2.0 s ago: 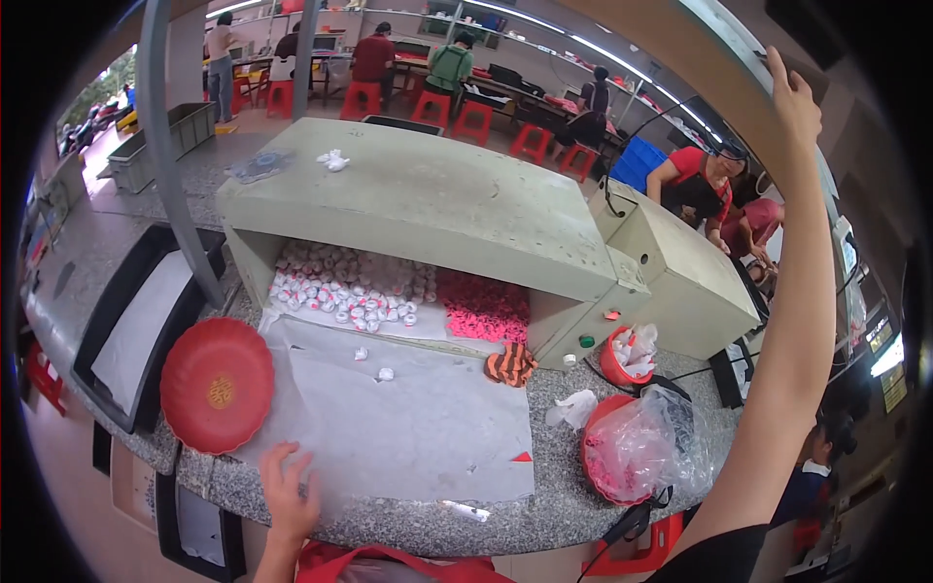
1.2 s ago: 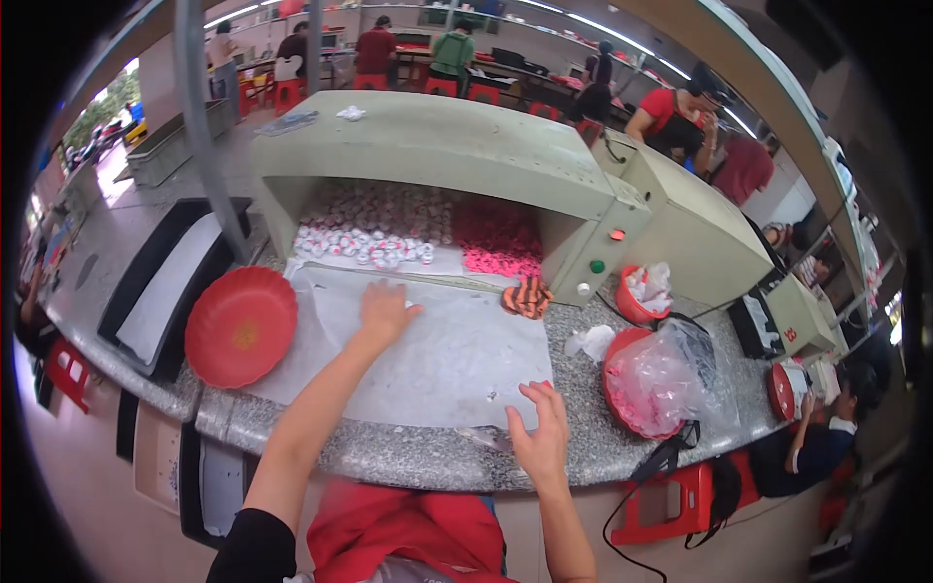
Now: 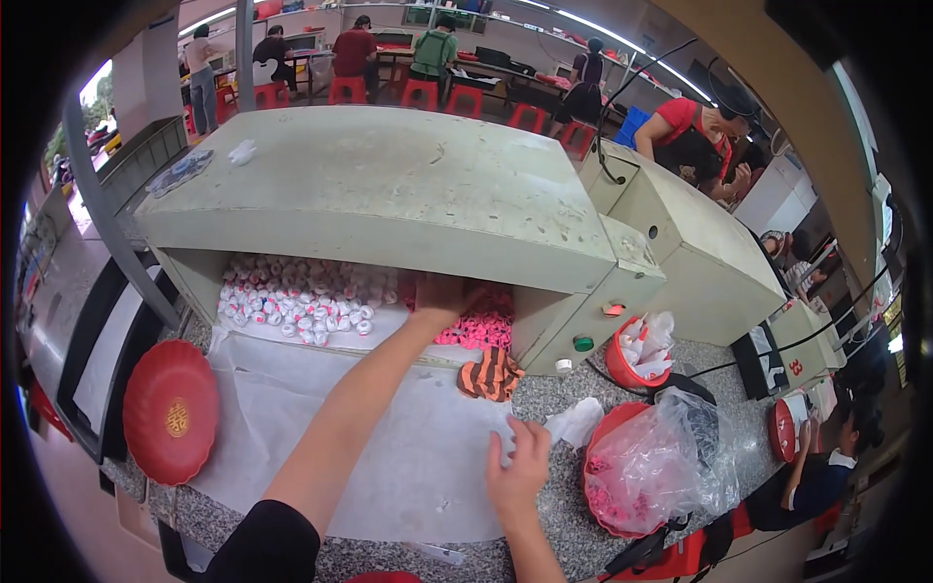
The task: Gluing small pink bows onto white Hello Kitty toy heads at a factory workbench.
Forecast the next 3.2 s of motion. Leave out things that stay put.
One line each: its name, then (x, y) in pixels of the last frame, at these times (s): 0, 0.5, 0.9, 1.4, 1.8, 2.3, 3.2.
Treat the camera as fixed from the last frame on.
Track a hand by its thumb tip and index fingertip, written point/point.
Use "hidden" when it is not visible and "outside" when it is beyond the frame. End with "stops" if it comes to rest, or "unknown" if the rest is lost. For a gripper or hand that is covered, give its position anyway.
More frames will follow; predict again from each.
small glue bottle: (557, 427) (557, 427) (562, 416) (548, 444) (537, 442) (580, 379) (498, 438)
orange and black striped cloth: (490, 376) (522, 475) (518, 497) stops
white Hello Kitty head: hidden hidden hidden hidden hidden (350, 442) (378, 481)
handful of white toy heads: hidden hidden hidden (316, 315) (288, 373) (290, 400) (290, 400)
left hand: (480, 281)/(466, 255) (462, 265)/(455, 257) (495, 428)/(482, 422) (346, 296)/(338, 272) (341, 388)/(341, 380) (349, 441)/(345, 429) (358, 487)/(376, 457)
right hand: (500, 439)/(517, 423) (522, 460)/(538, 449) (548, 421)/(575, 407) (539, 459)/(563, 429) (525, 445)/(534, 425) (564, 359)/(570, 362) (481, 445)/(503, 416)

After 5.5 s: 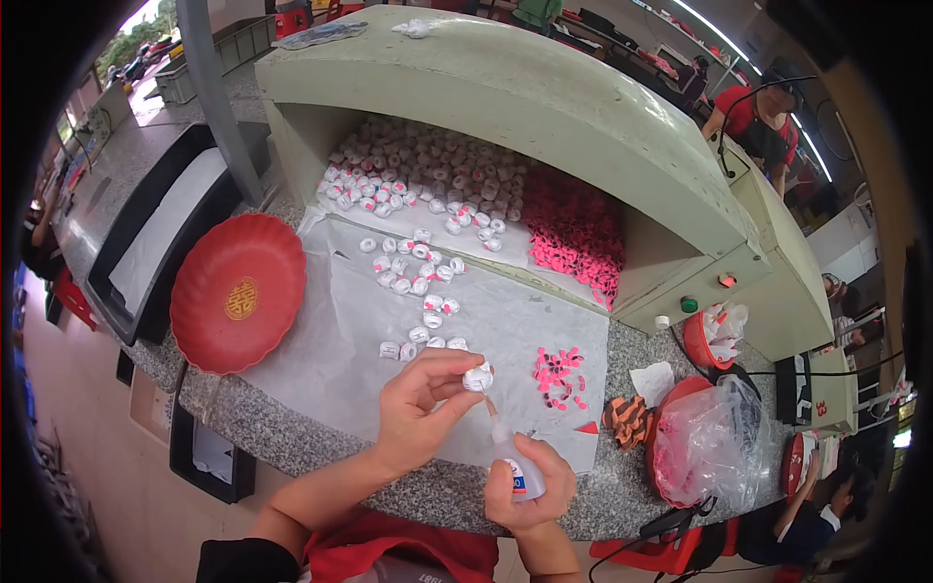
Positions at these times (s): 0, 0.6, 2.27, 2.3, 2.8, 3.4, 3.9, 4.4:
small glue bottle: (518, 469) (514, 468) (595, 480) stops
white Hello Kitty head: (478, 377) (476, 377) (399, 363) (399, 362) (403, 369) stops
orange lighter: hidden hidden hidden hidden hidden (472, 565) (660, 531) (640, 548)
left hand: (472, 394)/(471, 361) (472, 395)/(471, 361) (395, 374)/(395, 349) (395, 373)/(395, 348) (398, 379)/(397, 356) stops
right hand: (494, 458)/(523, 435) (496, 456)/(522, 434) (438, 543)/(437, 537) (438, 531)/(437, 526) (446, 541)/(449, 534) (488, 572)/(481, 551) (658, 534)/(663, 512) (633, 554)/(650, 536)

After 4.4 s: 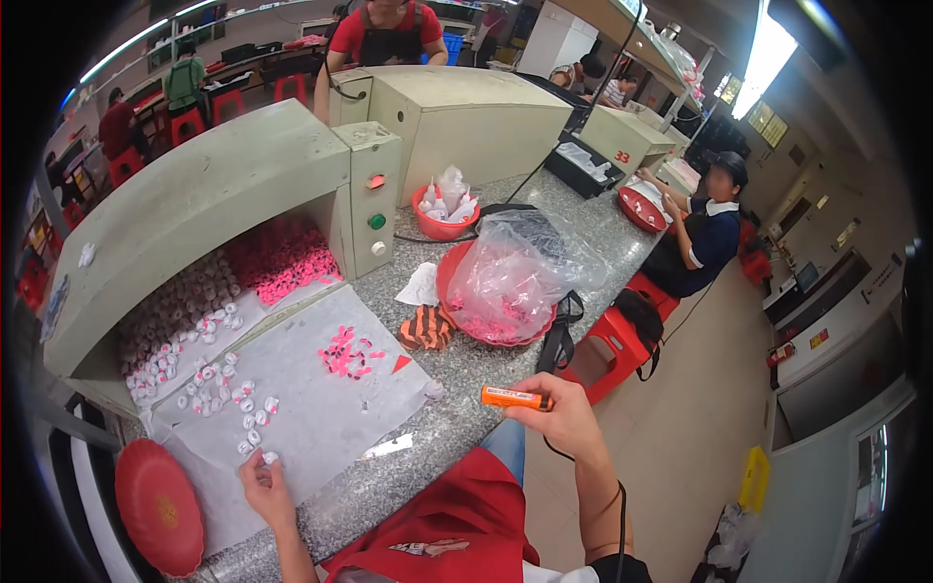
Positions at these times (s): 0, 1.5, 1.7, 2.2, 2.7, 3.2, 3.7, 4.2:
orange lighter: (515, 398) (466, 378) (465, 377) (463, 376) (465, 377) (462, 377) (462, 481) hidden
right hand: (514, 406)/(513, 383) (460, 383)/(483, 378) (459, 379)/(483, 376) (459, 379)/(481, 374) (460, 381)/(482, 374) (458, 380)/(480, 374) (453, 493)/(461, 485) (428, 519)/(427, 510)

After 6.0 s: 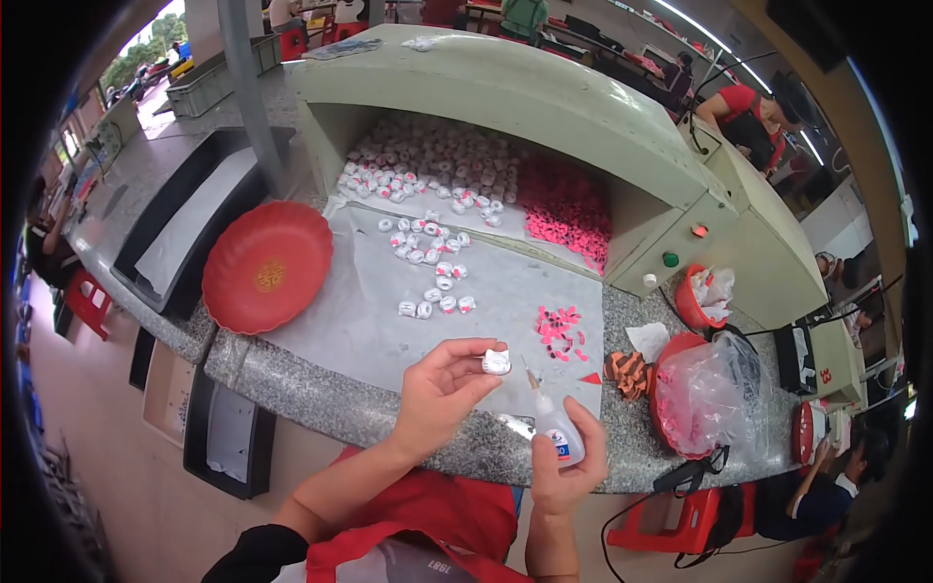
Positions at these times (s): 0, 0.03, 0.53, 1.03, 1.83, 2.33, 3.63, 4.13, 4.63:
small glue bottle: (555, 430) (551, 433) (531, 446) (525, 448) (518, 451) (527, 453) (531, 462) (530, 461) (563, 409)
white Hello Kitty head: (496, 361) (495, 361) (496, 355) (494, 360) (493, 362) (487, 362) (479, 371) (481, 373) (493, 370)
left hand: (494, 381)/(491, 343) (492, 382)/(489, 343) (492, 375)/(487, 340) (492, 380)/(488, 344) (490, 381)/(488, 346) (482, 382)/(481, 347) (472, 391)/(474, 349) (472, 393)/(477, 350) (486, 385)/(490, 351)
right hand: (540, 435)/(565, 408) (536, 439)/(566, 410) (515, 442)/(540, 414) (511, 441)/(534, 414) (502, 439)/(528, 417) (513, 447)/(532, 422) (520, 457)/(538, 431) (518, 457)/(534, 429) (556, 403)/(560, 386)

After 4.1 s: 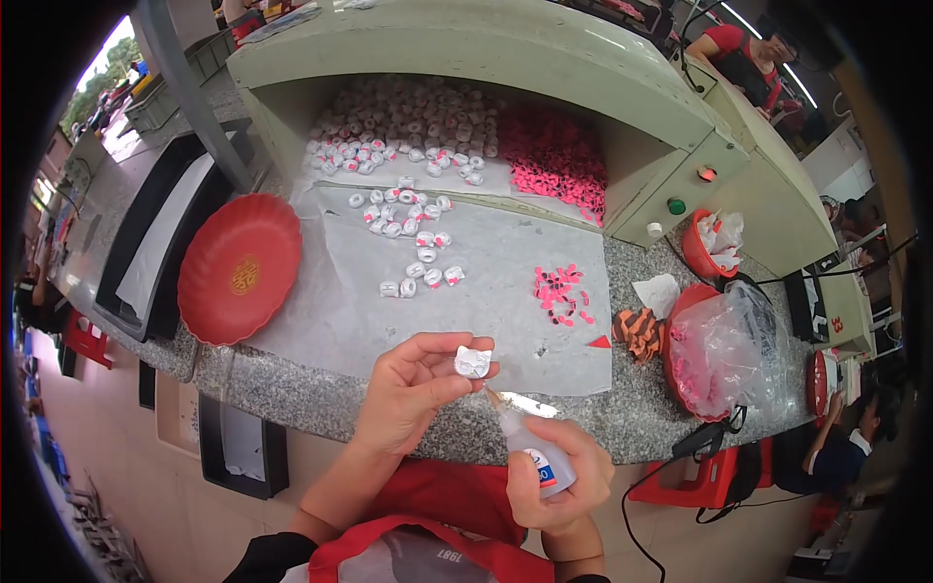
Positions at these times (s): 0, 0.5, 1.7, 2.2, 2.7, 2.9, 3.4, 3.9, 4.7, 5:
small glue bottle: (536, 456) (571, 381) (577, 383) (563, 388) (560, 389) (556, 394) (546, 436) (591, 384) (535, 363) (554, 317)
white Hello Kitty head: (472, 361) (488, 354) (514, 364) (508, 366) (507, 367) (504, 363) (486, 334) (500, 348) (486, 356) (394, 311)
flat metal blade: (531, 405) (531, 405) (531, 405) hidden hidden hidden (518, 416) (561, 340) (574, 337) (574, 337)
single pink bow: hidden hidden (521, 373) (511, 378) (510, 374) (509, 373) (489, 336) (505, 342) hidden hidden
left hand: (465, 386)/(466, 335) (482, 370)/(483, 330) (510, 378)/(514, 343) (501, 379)/(511, 348) (498, 374)/(508, 345) (497, 373)/(505, 344) (471, 333)/(485, 321) (481, 340)/(499, 341) (476, 359)/(483, 341) (392, 316)/(390, 298)
right hand: (522, 455)/(537, 423) (563, 377)/(565, 357) (533, 380)/(539, 373) (520, 379)/(528, 360) (516, 379)/(523, 359) (521, 383)/(528, 363) (542, 434)/(548, 419) (558, 375)/(569, 354) (492, 356)/(499, 346) (520, 302)/(522, 304)

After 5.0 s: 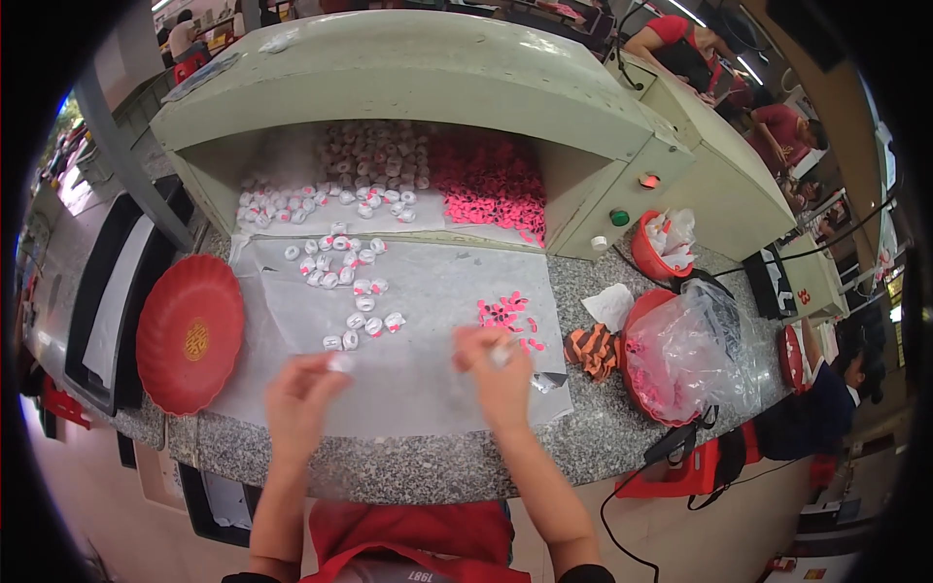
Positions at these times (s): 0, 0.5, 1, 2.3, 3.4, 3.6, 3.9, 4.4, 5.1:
small glue bottle: (500, 354) (613, 264) (541, 338) (619, 271) (538, 376) (519, 388) (508, 394) (511, 439) (503, 447)
white Hello Kitty head: (341, 363) (172, 339) stops
white Hello Kitty head: hidden hidden hidden hidden hidden (396, 274) (434, 359) (438, 369) (438, 372)
left hand: (337, 374)/(332, 356) (500, 356)/(516, 310) (513, 334)/(494, 319) (527, 144)/(520, 141) (379, 265)/(379, 249) (398, 275)/(400, 265) (414, 368)/(428, 334) (436, 386)/(429, 347) (437, 394)/(425, 356)
right hand: (462, 344)/(465, 345) (598, 240)/(603, 244) (531, 327)/(542, 320) (601, 249)/(607, 253) (525, 378)/(537, 354) (500, 390)/(514, 366) (491, 405)/(501, 373) (497, 443)/(522, 411) (484, 447)/(506, 420)

